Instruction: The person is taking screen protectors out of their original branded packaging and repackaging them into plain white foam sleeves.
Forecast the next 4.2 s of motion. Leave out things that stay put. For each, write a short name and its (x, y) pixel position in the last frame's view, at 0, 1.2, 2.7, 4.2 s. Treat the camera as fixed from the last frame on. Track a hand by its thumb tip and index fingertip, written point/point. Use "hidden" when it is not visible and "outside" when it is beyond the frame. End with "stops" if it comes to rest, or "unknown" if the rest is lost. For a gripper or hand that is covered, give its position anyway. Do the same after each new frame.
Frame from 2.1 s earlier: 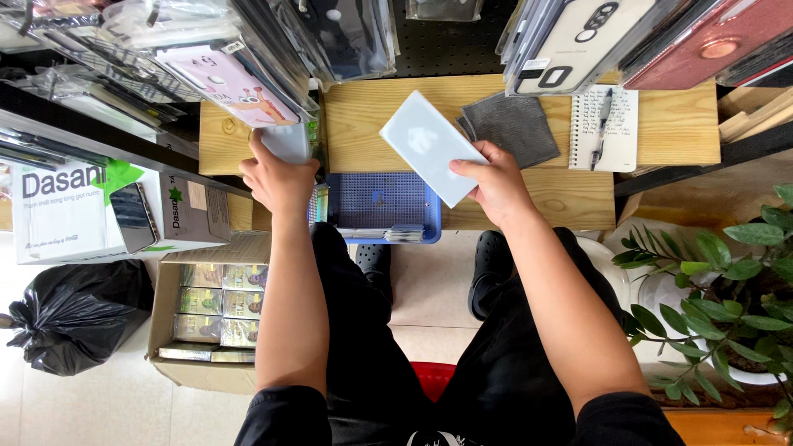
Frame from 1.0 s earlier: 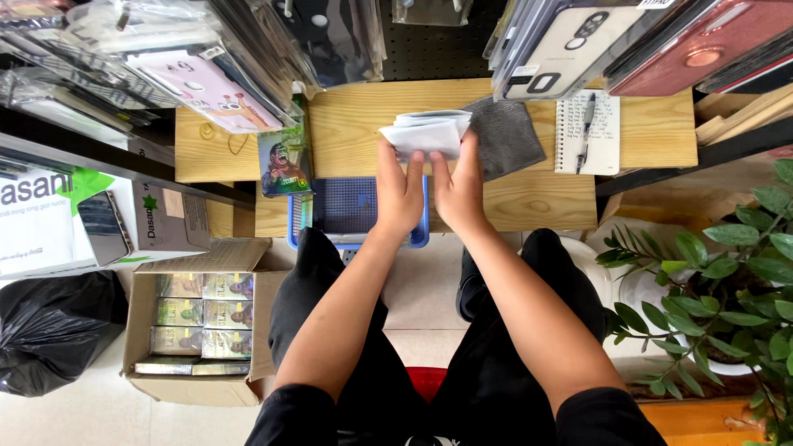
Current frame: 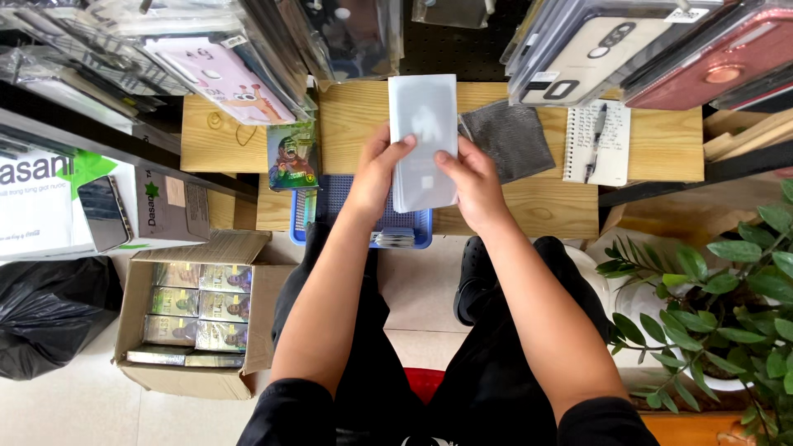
stack of screen protectors in white foam sleeves: (424, 141) (450, 144) (437, 140) (439, 138)
left hand: (415, 134)/(415, 121) (411, 176)/(412, 153) (445, 162)/(413, 130) (420, 164)/(410, 121)
right hand: (434, 152)/(433, 138) (480, 147)/(487, 136) (436, 157)/(446, 139) (434, 156)/(446, 131)

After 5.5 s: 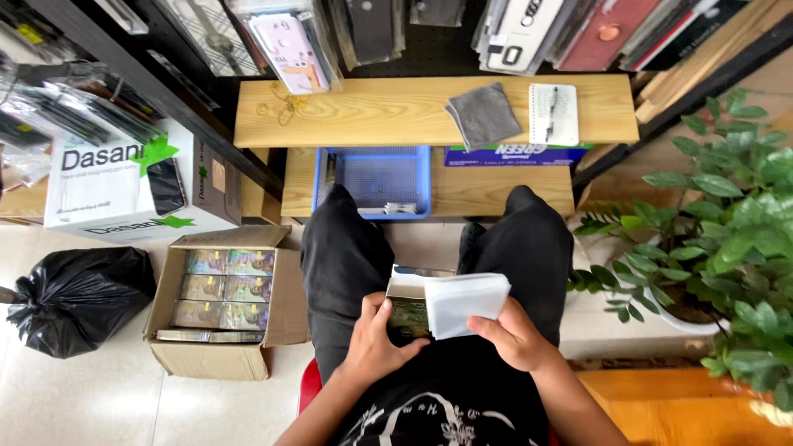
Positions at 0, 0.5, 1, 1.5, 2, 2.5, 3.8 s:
stack of screen protectors in white foam sleeves: (465, 304) (425, 350) (476, 317) (465, 291) (438, 297) (451, 307) (444, 313)
King Kong Glass box: (410, 307) (421, 321) (403, 333) (406, 343) (405, 347) (403, 341) (409, 351)
left hand: (426, 339)/(386, 297) (396, 355)/(411, 323) (403, 358)/(387, 319) (403, 361)/(386, 324) (409, 358)/(394, 324) stops
right hand: (471, 319)/(458, 302) (452, 360)/(440, 339) (484, 342)/(479, 310) (458, 318)/(457, 278) (442, 319)/(435, 295) (451, 325)/(462, 279) (441, 328)/(449, 314)

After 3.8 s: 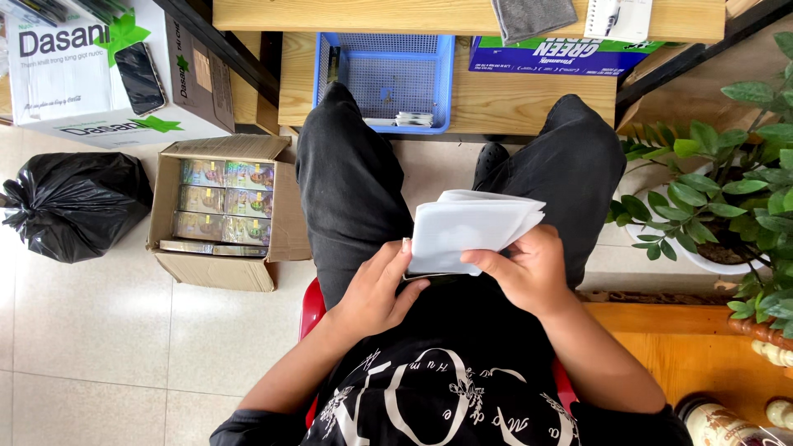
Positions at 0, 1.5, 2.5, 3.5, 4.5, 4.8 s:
stack of screen protectors in white foam sleeves: (471, 233) (428, 267) (422, 293) (420, 296) (425, 276) hidden
King Kong Glass box: (428, 275) (427, 268) (423, 291) (423, 295) (427, 273) (427, 265)
left hand: (422, 280)/(411, 237) (414, 286)/(392, 251) (410, 306)/(391, 289) (405, 308)/(387, 288) (394, 270)/(393, 249) (409, 288)/(414, 256)
right hand: (466, 250)/(477, 234) (460, 256)/(462, 237) (453, 295)/(454, 284) (470, 315)/(460, 291) (462, 281)/(468, 261) (457, 271)/(462, 264)

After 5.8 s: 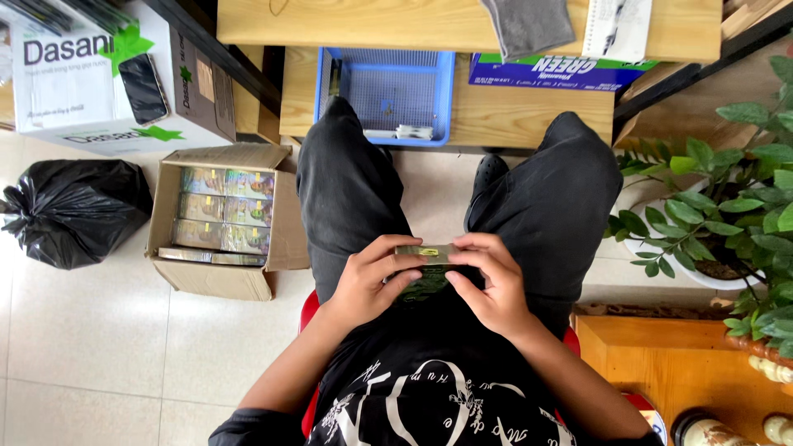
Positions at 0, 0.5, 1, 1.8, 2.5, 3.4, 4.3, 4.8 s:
King Kong Glass box: (425, 270) (438, 204) (412, 188) (420, 190) (434, 265) (431, 254) (399, 219) (414, 269)
gray cleaning cloth: (528, 25) (528, 25) (528, 25) (436, 214) (420, 172) (479, 201) (391, 261) (458, 185)
left hand: (420, 271)/(427, 260) (404, 153)/(425, 120) (364, 136)/(399, 121) (382, 152)/(408, 129) (395, 192)/(446, 198) (403, 213)/(397, 163) (356, 192)/(404, 165) (369, 209)/(432, 178)
right hand: (449, 271)/(452, 257) (464, 214)/(454, 205) (502, 80)/(509, 26) (417, 274)/(406, 243) (423, 213)/(404, 164) (521, 215)/(483, 165) (395, 343)/(365, 300) (499, 171)/(469, 177)

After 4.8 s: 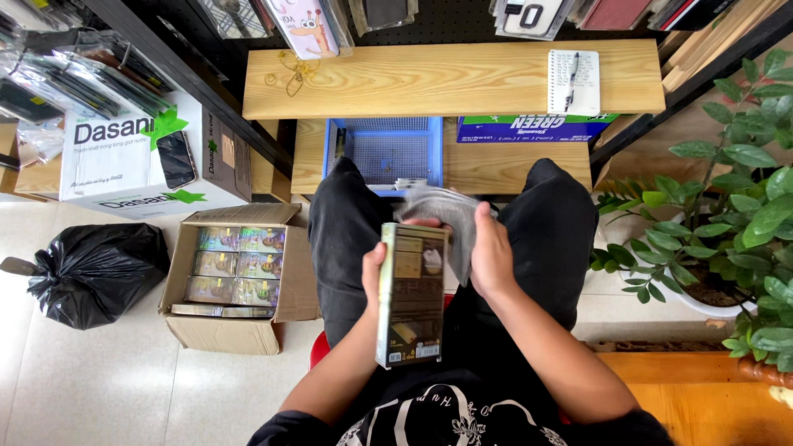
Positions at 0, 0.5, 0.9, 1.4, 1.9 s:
King Kong Glass box: (413, 295) (410, 270) (432, 319) (433, 299) (404, 183)
gray cleaning cloth: (449, 223) (461, 285) (451, 246) (495, 181) (472, 90)
left hand: (371, 242)/(424, 215) (366, 235)/(392, 199) (403, 289)/(431, 260) (422, 262)/(413, 231) (392, 165)/(377, 137)
right hand: (482, 208)/(458, 216) (494, 288)/(477, 293) (482, 236)/(452, 231) (533, 156)/(502, 160) (493, 112)/(487, 123)

